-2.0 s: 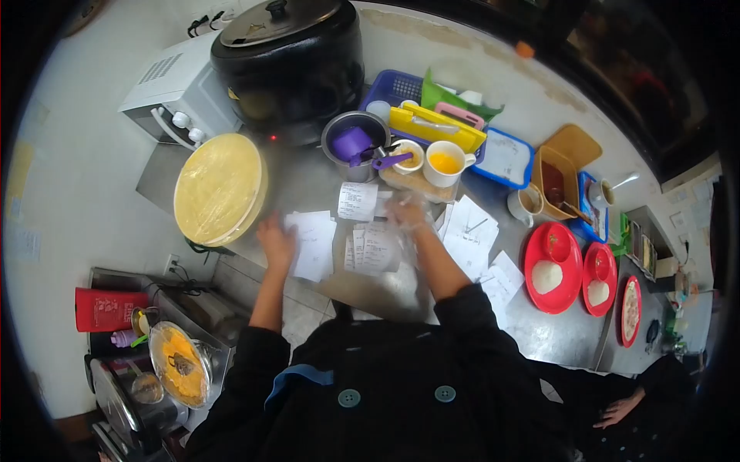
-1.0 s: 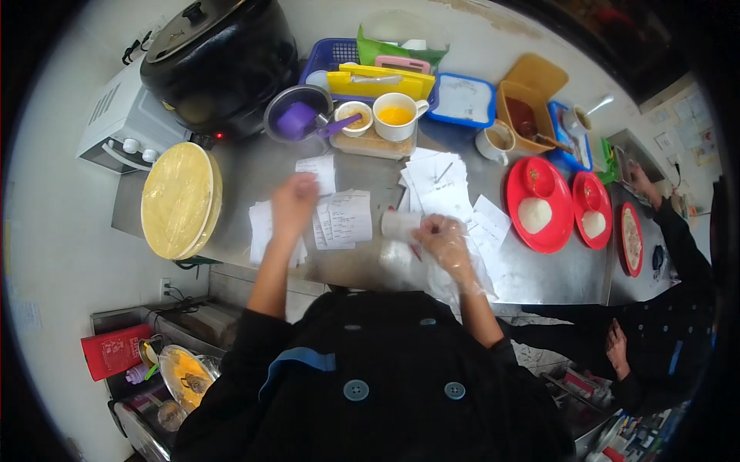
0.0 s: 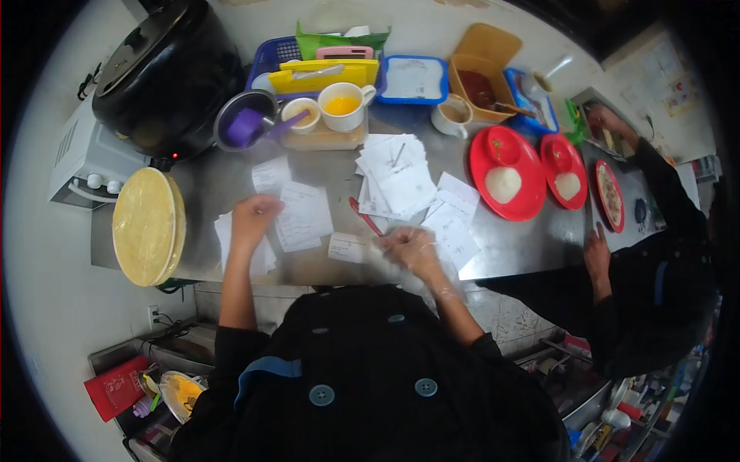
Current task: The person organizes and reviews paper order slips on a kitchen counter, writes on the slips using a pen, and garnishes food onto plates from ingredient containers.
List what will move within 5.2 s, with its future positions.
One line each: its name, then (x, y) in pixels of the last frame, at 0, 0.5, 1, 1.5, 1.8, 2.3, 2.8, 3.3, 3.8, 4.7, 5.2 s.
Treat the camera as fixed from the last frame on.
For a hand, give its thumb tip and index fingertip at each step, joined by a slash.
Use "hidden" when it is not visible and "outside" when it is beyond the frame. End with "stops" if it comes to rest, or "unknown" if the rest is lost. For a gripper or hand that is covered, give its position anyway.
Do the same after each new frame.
short printed receipt: (301, 199) (327, 190) (322, 185) (328, 174) (334, 181) stops
handwritten order slip: (451, 237) (448, 239) (492, 221) (466, 234) (457, 234) (452, 234) (443, 232) (429, 130) (438, 196) (461, 199) (484, 205)
stack of handwritten slips: (454, 214) (454, 214) (454, 214) (454, 214) (454, 214) (454, 214) (454, 214) (416, 138) (413, 186) (428, 190) (440, 200)
left hand: (279, 205)/(277, 202) (308, 200)/(305, 183) (304, 200)/(298, 177) (317, 186)/(308, 164) (309, 187)/(301, 167) (303, 194)/(301, 184) (370, 192)/(366, 182) (368, 192)/(364, 185) (410, 198)/(405, 178) (424, 194)/(417, 179) (427, 194)/(423, 185)
right hand: (384, 241)/(391, 250) (454, 248)/(467, 229) (490, 240)/(492, 236) (474, 250)/(475, 245) (466, 249)/(469, 245) (477, 232)/(483, 224) (407, 175)/(421, 163) (437, 150)/(436, 145) (463, 205)/(457, 201) (484, 217)/(476, 212) (497, 221)/(494, 217)

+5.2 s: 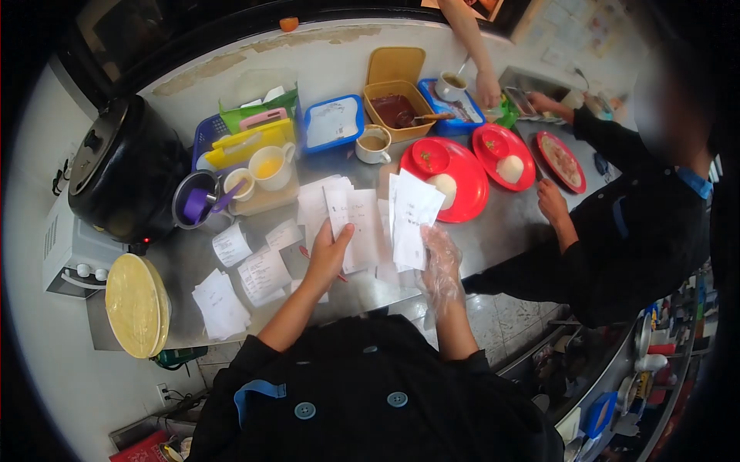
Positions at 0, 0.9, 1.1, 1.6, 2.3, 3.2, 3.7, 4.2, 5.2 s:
handwritten order slip: (414, 217) (407, 240) (432, 239) (397, 243) (381, 247) (392, 247) (385, 252) (391, 247) (391, 247)
stack of handwritten slips: (368, 226) (402, 236) (420, 237) (372, 245) (363, 241) (381, 242) (386, 242) (392, 238) (392, 238)
bunch of printed receipts: (264, 275) (264, 275) (264, 275) (264, 275) (264, 275) (264, 275) (264, 275) (265, 273) (245, 277)
left hand: (351, 224)/(349, 218) (372, 255)/(373, 242) (358, 252)/(360, 244) (366, 255)/(362, 238) (352, 244)/(351, 234) (337, 250)/(341, 244) (243, 284)/(243, 276) (252, 280)/(244, 277) (224, 285)/(229, 280)
right hand: (426, 228)/(424, 225) (425, 249)/(426, 243) (445, 248)/(443, 241) (416, 246)/(419, 245) (413, 247)/(415, 245) (399, 245)/(412, 231) (403, 250)/(412, 236) (414, 248)/(423, 236) (348, 256)/(344, 249)

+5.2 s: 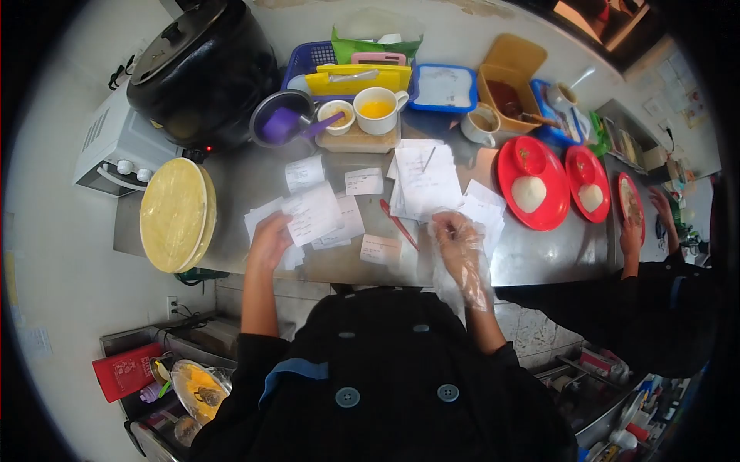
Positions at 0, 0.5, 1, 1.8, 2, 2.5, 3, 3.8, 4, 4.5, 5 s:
bunch of printed receipts: (316, 215) (394, 214) (341, 214) (356, 204) (355, 201) (357, 213) (354, 213) (360, 198) (363, 197) (382, 193) (382, 202)
long printed receipt: hidden hidden hidden (322, 217) (314, 210) (323, 220) (331, 217) (333, 209) (330, 207) (335, 197) (333, 217)
left hand: (289, 217)/(296, 213) (323, 219)/(322, 214) (308, 226)/(300, 220) (312, 223)/(310, 206) (320, 225)/(306, 204) (330, 228)/(322, 211) (336, 218)/(323, 195) (338, 204)/(337, 203) (332, 197)/(334, 199) (321, 183)/(324, 178) (324, 204)/(316, 202)
right hand: (438, 227)/(436, 218) (396, 222)/(404, 210) (357, 212)/(362, 205) (377, 206)/(379, 191) (381, 209)/(381, 191) (373, 219)/(373, 205) (369, 217)/(367, 201) (386, 204)/(386, 189) (388, 204)/(390, 189) (407, 194)/(405, 178) (401, 203)/(396, 192)

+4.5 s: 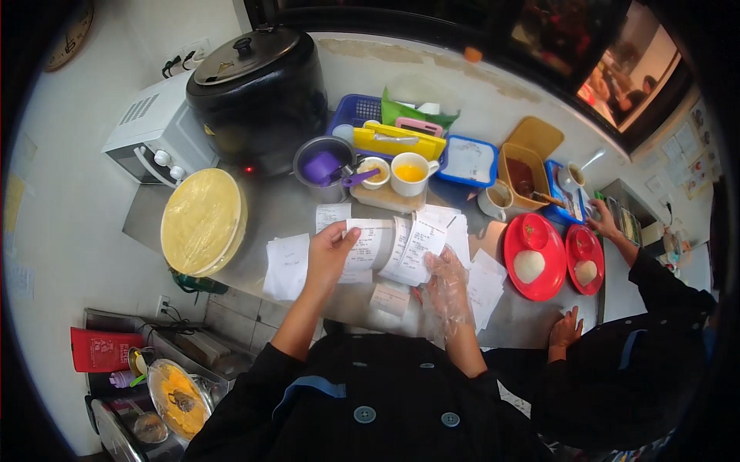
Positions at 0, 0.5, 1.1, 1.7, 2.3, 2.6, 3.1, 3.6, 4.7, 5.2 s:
handwritten order slip: (483, 296) (483, 296) (483, 296) (483, 296) (483, 296) (483, 296) (483, 296) (484, 298) (546, 325) (551, 334)
bunch of printed receipts: (413, 249) (405, 256) (361, 258) (355, 258) stops
long printed receipt: (367, 245) (350, 262) (295, 237) (381, 254) (400, 255) (400, 255) (397, 271) (402, 270) (476, 292) (474, 301)
left hand: (357, 230)/(360, 226) (346, 248)/(339, 246) (289, 235)/(293, 234) (382, 252)/(384, 236) (400, 249)/(404, 232) (401, 248)/(406, 231) (399, 262)/(409, 258) (407, 261)/(416, 251) (512, 276)/(521, 266) (547, 297)/(550, 281)
right hand: (430, 254)/(429, 240) (420, 261)/(416, 250) (392, 263)/(404, 253) (469, 308)/(490, 307) (489, 302)/(493, 303) (496, 302)/(500, 300) (487, 299)/(508, 285) (502, 291)/(505, 289) (561, 315)/(563, 311) (561, 329)/(563, 325)

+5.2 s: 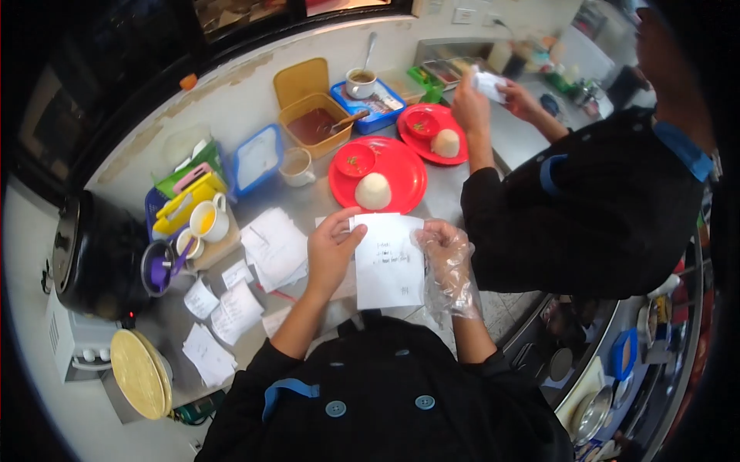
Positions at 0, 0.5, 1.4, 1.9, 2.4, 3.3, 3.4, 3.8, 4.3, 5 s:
handwritten order slip: (388, 261) (420, 219) (478, 191) (486, 194) (480, 177) (252, 332) (243, 339) (205, 357) stops
long printed receipt: (345, 266) (366, 260) hidden hidden hidden (305, 283) stops
left hand: (364, 227)/(359, 207) (398, 189)/(399, 180) (434, 84)/(426, 87) (439, 90)/(437, 97) (475, 88)/(475, 95) (223, 317)/(219, 309) (220, 333)/(222, 328) (184, 355)/(180, 355) (218, 348)/(171, 346) (231, 324)/(219, 313)
right hand: (418, 236)/(419, 230) (440, 198)/(435, 193) (492, 183)/(492, 181) (498, 186)/(496, 186) (495, 170)/(496, 170) (247, 312)/(249, 302) (236, 323)/(239, 313) (234, 328)/(234, 322) (290, 278)/(291, 272) (360, 258)/(356, 250)

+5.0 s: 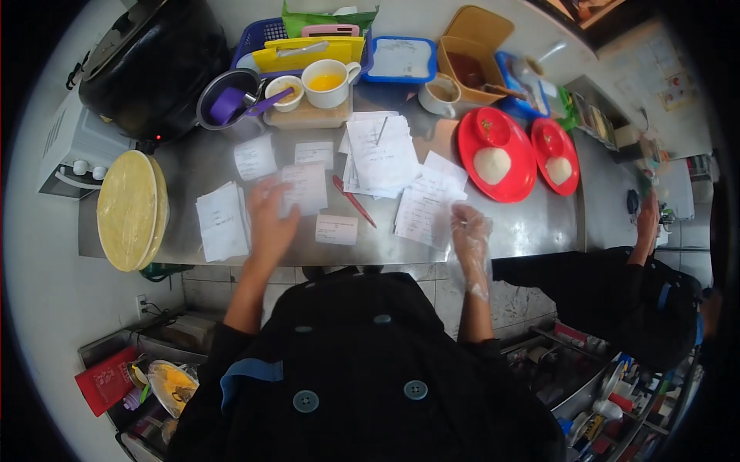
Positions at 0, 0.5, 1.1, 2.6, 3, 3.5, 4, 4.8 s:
long printed receipt: (424, 213) (424, 213) (424, 213) (456, 199) (460, 204) (450, 204) (450, 203) (444, 205)
left hand: (291, 205)/(284, 185) (248, 206)/(246, 196) (278, 197)/(277, 193) (403, 233)/(408, 221) (411, 232)/(411, 223) (409, 225)/(411, 217) (357, 230)/(363, 216) (275, 217)/(276, 205)
right hand: (458, 217)/(459, 207) (405, 224)/(401, 215) (418, 235)/(423, 206) (462, 223)/(462, 219) (462, 229)/(461, 225) (447, 242)/(464, 206) (421, 231)/(414, 218) (307, 211)/(301, 186)

